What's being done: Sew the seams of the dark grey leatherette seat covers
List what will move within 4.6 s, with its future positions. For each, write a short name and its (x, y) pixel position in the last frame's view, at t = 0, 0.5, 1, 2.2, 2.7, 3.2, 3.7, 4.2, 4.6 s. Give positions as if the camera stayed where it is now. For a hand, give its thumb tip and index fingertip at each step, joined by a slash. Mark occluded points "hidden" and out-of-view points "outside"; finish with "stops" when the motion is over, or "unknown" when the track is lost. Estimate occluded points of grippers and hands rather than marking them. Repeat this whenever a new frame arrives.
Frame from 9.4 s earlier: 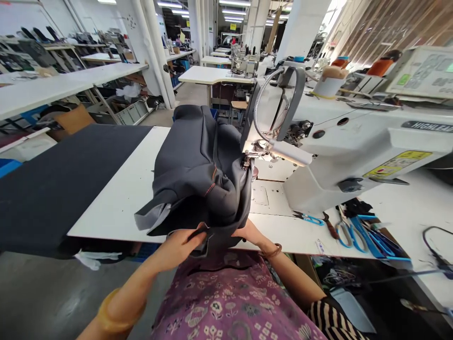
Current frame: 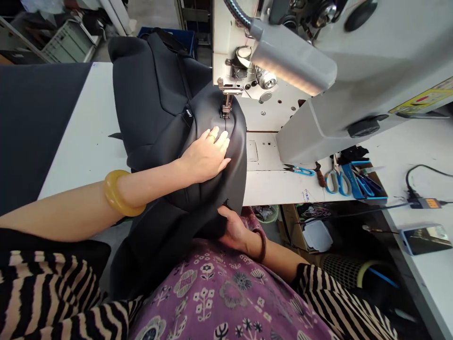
dark grey leatherette seat cover: (173, 142) (173, 135) (172, 127) (171, 101) (189, 178) (187, 180) (193, 168) (193, 166) (178, 117)
right hand: (211, 213)/(203, 211) (214, 201)/(206, 204) unknown

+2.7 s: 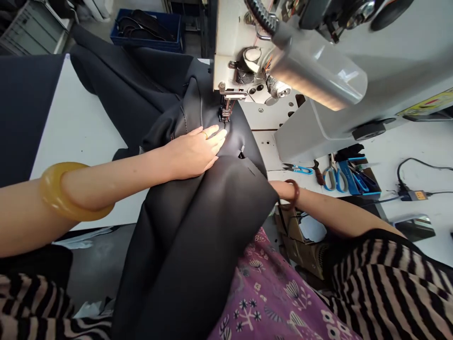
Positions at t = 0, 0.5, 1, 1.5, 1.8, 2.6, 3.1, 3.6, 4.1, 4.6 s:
dark grey leatherette seat cover: (188, 189) (187, 192) (191, 177) (191, 174) (171, 122) (175, 125) (170, 127) (175, 121) (174, 107) (171, 105)
left hand: (215, 155)/(222, 140) (215, 155)/(224, 144) (217, 143)/(224, 136) (219, 139)/(224, 135) (219, 142)/(224, 140) (228, 244)/(226, 211) (232, 246)/(208, 232) (221, 198)/(219, 194) (218, 165)/(222, 138) (218, 151)/(222, 132)

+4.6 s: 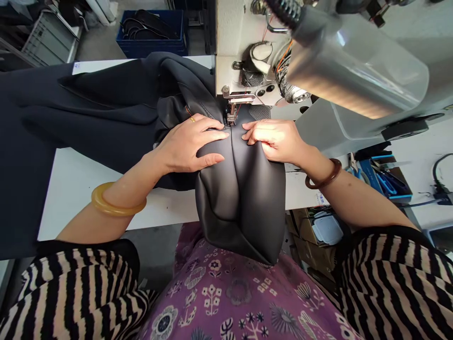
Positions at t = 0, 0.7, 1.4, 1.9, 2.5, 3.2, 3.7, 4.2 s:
dark grey leatherette seat cover: (173, 111) (172, 111) (165, 102) (173, 116) (168, 109) (165, 151) (158, 151) (168, 140)
left hand: (224, 160)/(228, 136) (224, 154)/(227, 138) (216, 119)/(223, 128) (203, 166)/(223, 164) (199, 154)/(217, 151) (203, 128)/(212, 106) (201, 154)/(206, 145) unknown
right hand: (263, 141)/(250, 148) (259, 137)/(252, 146) (252, 123)/(247, 134) (258, 147)/(243, 155) (259, 141)/(245, 145) (257, 130)/(244, 127) (234, 180)/(256, 155) (259, 175)/(256, 174)

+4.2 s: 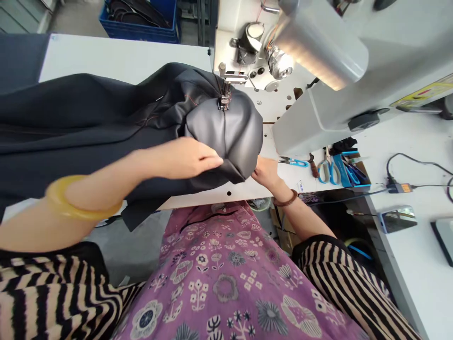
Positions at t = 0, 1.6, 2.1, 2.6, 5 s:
dark grey leatherette seat cover: (159, 123) (154, 110) (151, 147) (153, 106) (149, 146)
right hand: (247, 162)/(245, 162) (250, 137)/(241, 142) unknown

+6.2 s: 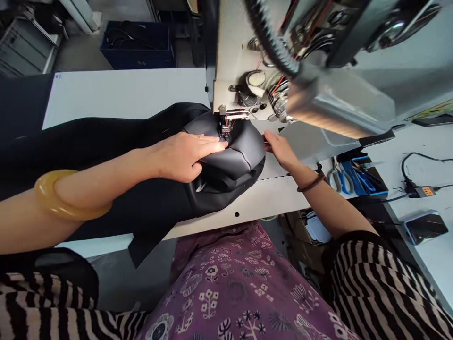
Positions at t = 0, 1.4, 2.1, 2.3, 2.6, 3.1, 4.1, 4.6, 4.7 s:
dark grey leatherette seat cover: (156, 137) (154, 189) (152, 183) (149, 184) (145, 141) (143, 153) (147, 154) (150, 157) (144, 156)
left hand: (197, 160)/(223, 149) (201, 153)/(211, 156) (213, 151)/(213, 155) (217, 150)/(214, 154) (212, 163)/(214, 161) (214, 170)/(221, 152) (212, 165)/(217, 147) (209, 160)/(226, 153) (204, 160)/(225, 148)
right hand: (261, 129)/(258, 140) (257, 149)/(235, 152) (242, 157)/(224, 152) (241, 156)/(227, 150) (238, 163)/(233, 158) (268, 125)/(265, 128) (237, 173)/(236, 161) (263, 123)/(260, 134) (266, 127)/(261, 136)

